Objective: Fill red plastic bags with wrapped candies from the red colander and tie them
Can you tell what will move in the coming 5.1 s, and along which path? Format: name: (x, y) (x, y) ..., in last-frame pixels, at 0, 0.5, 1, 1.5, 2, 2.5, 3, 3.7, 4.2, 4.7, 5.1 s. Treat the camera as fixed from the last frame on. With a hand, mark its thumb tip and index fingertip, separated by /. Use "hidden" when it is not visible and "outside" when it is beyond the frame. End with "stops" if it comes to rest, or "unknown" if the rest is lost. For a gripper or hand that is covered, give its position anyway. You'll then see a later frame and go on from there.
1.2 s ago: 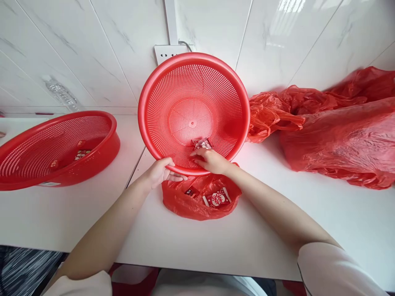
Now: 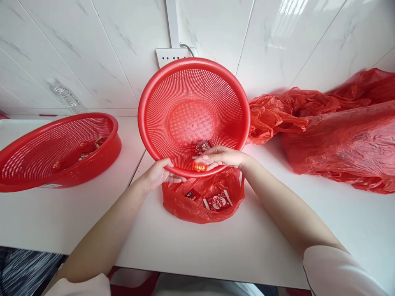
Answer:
red and gold wrapped candy: (199, 167) (200, 201) stops
dark red candy with white emblem: (204, 147) (205, 150) (202, 146) (202, 150) (196, 153) (195, 161) (208, 191) stops
dark wrapped candy: hidden hidden hidden hidden hidden hidden (208, 149) (201, 153) (208, 152) (214, 146) (196, 184)
left hand: (175, 166)/(183, 168) (176, 168)/(176, 172) (175, 167)/(178, 170) (175, 167)/(176, 171) (174, 167)/(174, 170) (174, 166)/(177, 170) (174, 167)/(178, 169) (174, 166)/(183, 168) stops
right hand: (203, 157)/(195, 159) (206, 157)/(201, 140) (205, 148)/(200, 145) (201, 150)/(196, 150) (200, 153)/(201, 150) (201, 158)/(199, 152) (210, 149)/(204, 149) (204, 152)/(198, 149) (203, 145)/(199, 146) (211, 149)/(194, 146) (196, 154)/(189, 152)

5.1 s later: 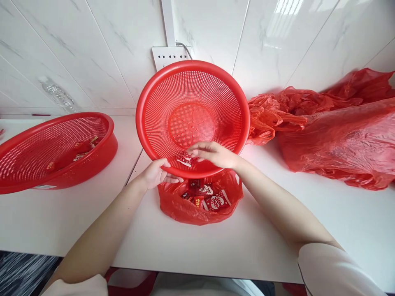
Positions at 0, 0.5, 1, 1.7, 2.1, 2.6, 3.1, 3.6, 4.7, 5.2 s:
red plastic colander: (193, 120) (193, 121) (194, 121) (195, 120) (190, 123) (182, 126) (181, 129) (171, 109) outside (37, 177)
red plastic colander: (59, 152) (59, 152) (59, 152) (59, 152) (59, 152) (59, 152) (59, 152) (40, 155) (181, 125) (176, 128)
red and white candy packet: (186, 159) (194, 155) (196, 152) (198, 151) (197, 200) stops
left hand: (172, 166)/(183, 166) (172, 166)/(183, 166) (172, 167)/(183, 168) (172, 167)/(184, 165) (170, 165)/(182, 164) (168, 161)/(181, 167) (168, 153)/(175, 166) (106, 151)/(105, 147) (159, 156)/(162, 153) unknown
right hand: (194, 154)/(186, 151) (193, 164)/(187, 157) (195, 158)/(192, 155) (195, 152)/(192, 152) (208, 174)/(193, 167) (224, 153)/(213, 137) (211, 145)/(211, 137) (218, 133)/(220, 124) (149, 176)/(144, 161) (107, 180)/(113, 169)

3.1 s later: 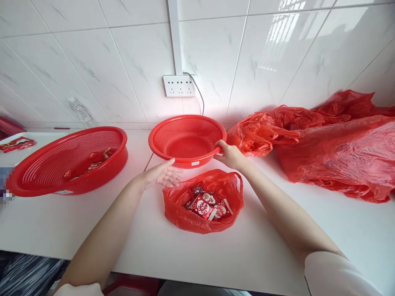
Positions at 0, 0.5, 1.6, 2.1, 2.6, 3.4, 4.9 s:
red plastic colander: (188, 141) (181, 126) (45, 191) (72, 180) (72, 155) stops
red plastic colander: (71, 161) (70, 163) (188, 138) (185, 141) (180, 143) (186, 138) (186, 138)
red plastic bag: (203, 203) (203, 203) (203, 203) (203, 203) (203, 203) (203, 203) (221, 161)
left hand: (175, 162)/(181, 174) (121, 160)/(120, 157) (167, 165)/(170, 162) unknown
right hand: (214, 156)/(214, 149) (219, 145)/(221, 137) (162, 180)/(159, 167) (122, 186)/(126, 176) (133, 206)/(116, 194) (235, 177)/(240, 182) (264, 119)/(263, 129)

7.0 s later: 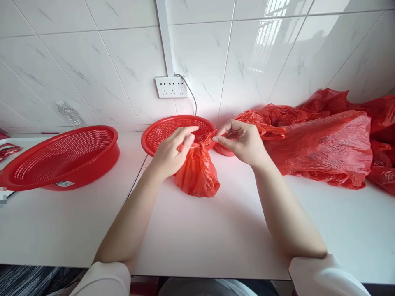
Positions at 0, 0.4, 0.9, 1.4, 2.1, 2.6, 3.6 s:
red plastic bag: (197, 171) (211, 166) (212, 176) (224, 185) hidden hidden hidden
bunch of crumpled red plastic bags: (253, 125) (253, 125) (253, 125) (253, 125) (253, 125) (253, 125) (247, 118)
left hand: (193, 136)/(200, 131) (186, 140)/(185, 161) (186, 154)/(178, 170) (179, 152)/(172, 163) (179, 150)/(171, 161) (182, 155)/(175, 163) (198, 157)/(199, 159)
right hand: (214, 138)/(218, 138) (244, 138)/(248, 139) (237, 149)/(236, 145) (229, 169)/(230, 171) (351, 118)/(367, 111) (258, 120)/(266, 113) (297, 102)/(297, 120)

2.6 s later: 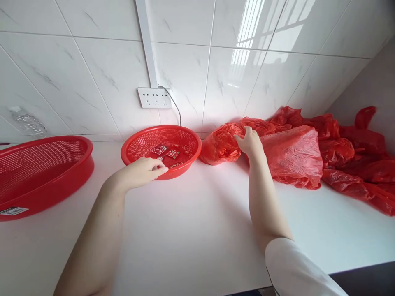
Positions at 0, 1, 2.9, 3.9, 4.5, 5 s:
red plastic bag: hidden (244, 123) hidden (199, 201) (195, 214) (188, 213)
bunch of crumpled red plastic bags: (223, 144) (229, 134) (232, 138) (227, 143) stops
left hand: (168, 170)/(160, 178) (185, 171)/(185, 172) (236, 120)/(237, 117) (172, 216)/(178, 207) (180, 210)/(180, 211) (167, 204)/(176, 204)
right hand: (238, 133)/(245, 127) (268, 121)/(269, 135) unknown

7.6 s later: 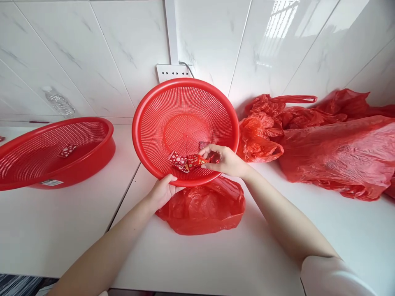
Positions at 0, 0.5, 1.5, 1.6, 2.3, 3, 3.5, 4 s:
red and gold wrapped candy: (203, 160) (198, 163) (198, 204) stops
red and gold wrapped candy: hidden hidden hidden (205, 162) (202, 153) (201, 197) stops
right hand: (204, 166)/(199, 156) (205, 164)/(197, 161) (206, 167)/(203, 162) (206, 167)/(204, 163) (208, 155)/(201, 150) (204, 161)/(196, 164) (209, 161)/(202, 148) (207, 154)/(207, 141)

